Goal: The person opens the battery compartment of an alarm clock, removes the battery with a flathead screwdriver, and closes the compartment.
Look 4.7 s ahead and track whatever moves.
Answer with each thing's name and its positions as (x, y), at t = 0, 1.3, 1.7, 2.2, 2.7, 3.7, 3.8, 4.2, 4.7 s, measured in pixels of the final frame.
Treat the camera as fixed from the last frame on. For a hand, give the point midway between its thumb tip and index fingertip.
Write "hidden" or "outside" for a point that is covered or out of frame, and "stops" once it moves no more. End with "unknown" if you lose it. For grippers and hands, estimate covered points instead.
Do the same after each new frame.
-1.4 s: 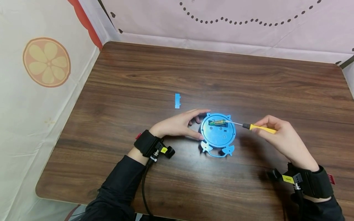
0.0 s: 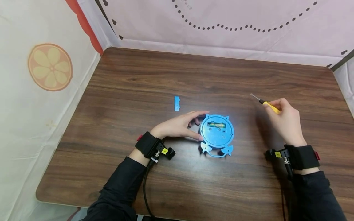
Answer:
yellow-handled screwdriver: (265, 104) (259, 112) stops
right hand: (261, 105) (251, 114) (252, 114) (253, 114) (253, 114) (216, 127) stops

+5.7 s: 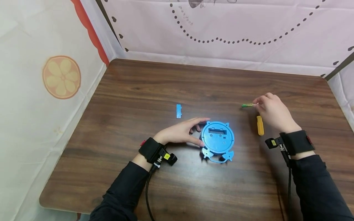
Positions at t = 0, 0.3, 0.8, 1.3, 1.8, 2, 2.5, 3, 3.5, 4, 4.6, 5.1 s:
green and yellow battery: (248, 106) (247, 104) (250, 102) (251, 102) (251, 103) (251, 102) (253, 102) (257, 111) (257, 111) (257, 111) (257, 111) (258, 149)
left hand: (199, 131) (199, 131) (200, 131) (200, 131) (200, 131) (200, 131) (200, 131) (200, 131) (201, 131) (189, 119) (175, 113) (174, 113)
right hand: (247, 106) (244, 105) (245, 104) (245, 104) (245, 104) (245, 104) (246, 102) (241, 113) (229, 128) (229, 115) (250, 129) (243, 143)

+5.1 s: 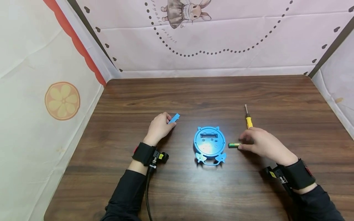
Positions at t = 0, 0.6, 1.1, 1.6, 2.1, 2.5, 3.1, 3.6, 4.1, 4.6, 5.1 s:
green and yellow battery: (235, 145) (250, 108) (245, 101) (244, 104) stops
blue battery cover: (174, 119) (175, 119) (174, 120) (174, 121) (176, 120) (188, 114) (208, 126) (211, 131) stops
left hand: (167, 122) (167, 122) (166, 122) (166, 123) (167, 122) (178, 117) (195, 127) (196, 131) stops
right hand: (232, 144) (243, 111) (241, 101) (240, 102) (241, 100) (221, 110) (208, 125) (211, 132) stops

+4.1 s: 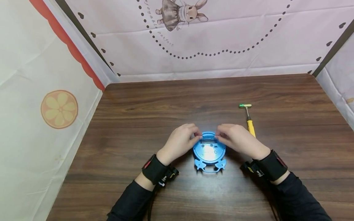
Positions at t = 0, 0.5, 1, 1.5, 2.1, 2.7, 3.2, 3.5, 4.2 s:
left hand: (194, 137) (194, 135) (194, 135) (193, 142) (194, 138) (195, 136) (195, 137) (195, 137) (194, 148)
right hand: (209, 139) (210, 138) (211, 138) (207, 141) (208, 136) (207, 136) (207, 136) (206, 136) (207, 151)

